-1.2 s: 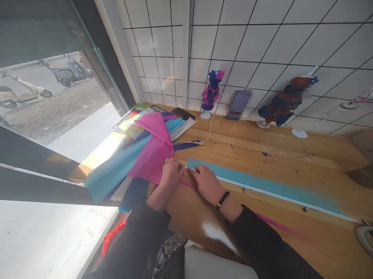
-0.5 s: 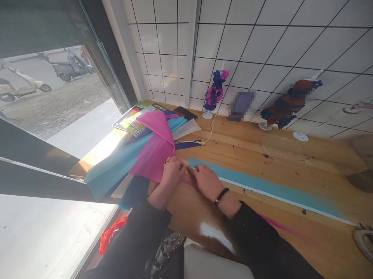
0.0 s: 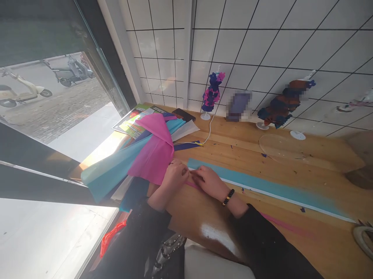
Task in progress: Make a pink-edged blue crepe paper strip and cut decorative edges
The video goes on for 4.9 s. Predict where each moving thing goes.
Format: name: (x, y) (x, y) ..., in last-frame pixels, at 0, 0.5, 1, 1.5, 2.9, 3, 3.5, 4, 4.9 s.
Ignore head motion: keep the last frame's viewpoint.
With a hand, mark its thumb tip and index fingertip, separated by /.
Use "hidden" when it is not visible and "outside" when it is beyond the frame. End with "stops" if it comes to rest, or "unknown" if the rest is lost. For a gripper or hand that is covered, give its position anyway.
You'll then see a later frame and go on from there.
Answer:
white tape backing strip: (262, 192) (263, 193) (265, 193) (238, 182) (263, 192) (262, 192) (248, 189) (241, 188) (256, 190)
left hand: (186, 171)/(187, 173) (191, 174)/(191, 179) (187, 167)/(188, 172) (187, 167)/(188, 170) (194, 172)/(195, 172) (193, 172)/(195, 171) (192, 171)/(194, 168) (190, 168)/(191, 165) (191, 169)/(193, 171)
right hand: (194, 176)/(190, 174) (194, 169)/(197, 178) (209, 174)/(208, 178) (241, 182)/(242, 188) (289, 205)/(283, 203) (279, 202)/(274, 199) (258, 191)/(254, 183) (248, 193)/(242, 186) (213, 195)/(211, 196)

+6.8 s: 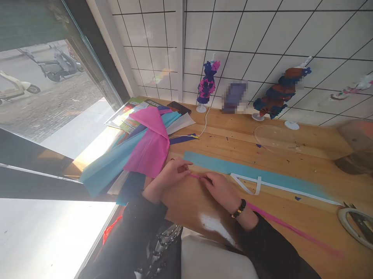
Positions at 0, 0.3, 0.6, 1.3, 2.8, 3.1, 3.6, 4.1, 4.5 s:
narrow pink crepe paper strip: (251, 206) (251, 204) (244, 199) (254, 203) (234, 188) (237, 190) (199, 158) (249, 199) (238, 192)
left hand: (192, 171)/(195, 165) (188, 166)/(193, 163) (187, 164)/(190, 158) (181, 160)/(182, 152) (180, 160)/(181, 151) (182, 162)/(184, 151) (181, 162)/(184, 151) (179, 163)/(181, 149) (180, 162)/(180, 149)
right hand: (203, 179)/(198, 180) (204, 177)/(200, 179) (194, 171)/(190, 170) (195, 166)/(190, 166) (189, 161)/(189, 166) (189, 160)/(189, 165) (200, 148)/(199, 153) (193, 165)/(195, 171) (199, 166)/(200, 173)

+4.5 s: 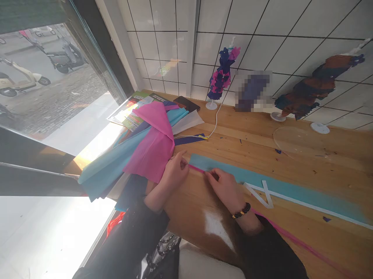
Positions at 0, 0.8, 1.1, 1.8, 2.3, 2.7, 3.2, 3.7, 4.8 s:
narrow pink crepe paper strip: (258, 212) (255, 209) (255, 208) (253, 205) (254, 205) (254, 205) (255, 208) (218, 175) (228, 178)
left hand: (186, 166)/(187, 151) (186, 165)/(187, 150) (186, 165)/(187, 150) (186, 165)/(188, 151) (187, 165)/(190, 151) (185, 163)/(187, 150) (200, 169)/(203, 170) (201, 172)/(204, 170) (203, 174)/(208, 170)
right hand: (208, 173)/(208, 180) (208, 170)/(210, 179) (209, 170)/(210, 177) (208, 169)/(210, 177) (208, 170)/(210, 177) (209, 170)/(211, 177) (209, 170)/(210, 176) (220, 168)/(218, 172) (235, 178)/(236, 185)

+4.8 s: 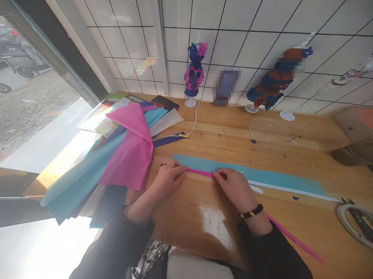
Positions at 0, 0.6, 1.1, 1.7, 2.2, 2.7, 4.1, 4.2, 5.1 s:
narrow pink crepe paper strip: (209, 174) (210, 174) (210, 174) (215, 174) (214, 175) (227, 177) (242, 188) (242, 189) (246, 189)
left hand: (184, 174)/(189, 170) (184, 174)/(190, 170) (185, 173)/(190, 171) (189, 176)/(191, 172) (208, 187)/(205, 174) (219, 188)/(216, 180) (225, 178)/(227, 174) (225, 178)/(227, 175) (233, 171)/(226, 175)
right hand: (216, 173)/(217, 180) (216, 172)/(220, 181) (217, 173)/(219, 178) (221, 174)/(219, 174) (221, 173)/(219, 173) (229, 169)/(227, 171) (245, 184)/(246, 192) (246, 184)/(247, 192) (256, 185)/(256, 192)

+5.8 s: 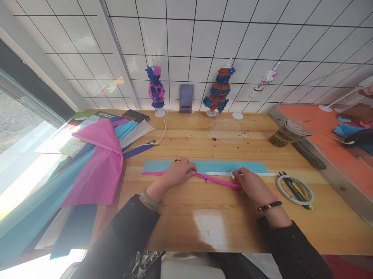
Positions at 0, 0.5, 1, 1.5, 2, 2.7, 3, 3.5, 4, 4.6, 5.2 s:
white tape backing strip: (233, 174) (252, 173) (251, 174) (257, 174) stops
left hand: (195, 172)/(196, 173) (195, 174)/(196, 173) (195, 178)/(197, 171) (194, 180)/(196, 171) (194, 180)/(196, 172) (198, 176)/(196, 173) (194, 172)/(194, 173) (194, 171)/(194, 171) (194, 172)/(194, 170) (197, 171)/(193, 169) (198, 172)/(193, 169)
right hand: (235, 174)/(236, 179) (264, 175)/(266, 180) (261, 170)/(265, 166) (218, 178)/(218, 181) (218, 182)/(221, 187) (220, 176)/(218, 178) (220, 173)/(220, 178) (219, 172)/(223, 179) (220, 172)/(225, 179) stops

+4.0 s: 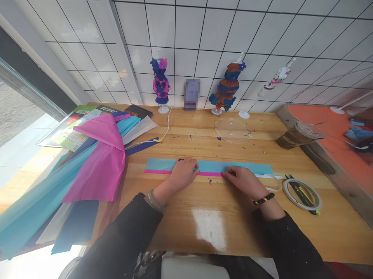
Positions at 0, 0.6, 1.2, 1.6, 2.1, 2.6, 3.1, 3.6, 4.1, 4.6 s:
white tape backing strip: (262, 176) (262, 176) (262, 176) (262, 176) (262, 176) (267, 174) (274, 173) (285, 178) stops
left hand: (198, 172)/(197, 169) (201, 171)/(197, 168) (201, 171)/(197, 168) (206, 173)/(202, 170) (222, 184)/(221, 177) (222, 183)/(222, 176) stops
right hand: (224, 172)/(230, 180) (225, 172)/(230, 179) (225, 171)/(230, 178) (224, 172)/(229, 178) (239, 175)/(232, 178) (242, 175)/(245, 187) (263, 176)/(262, 186) (303, 181)/(304, 190) (246, 187)/(246, 182) (247, 182)/(246, 181)

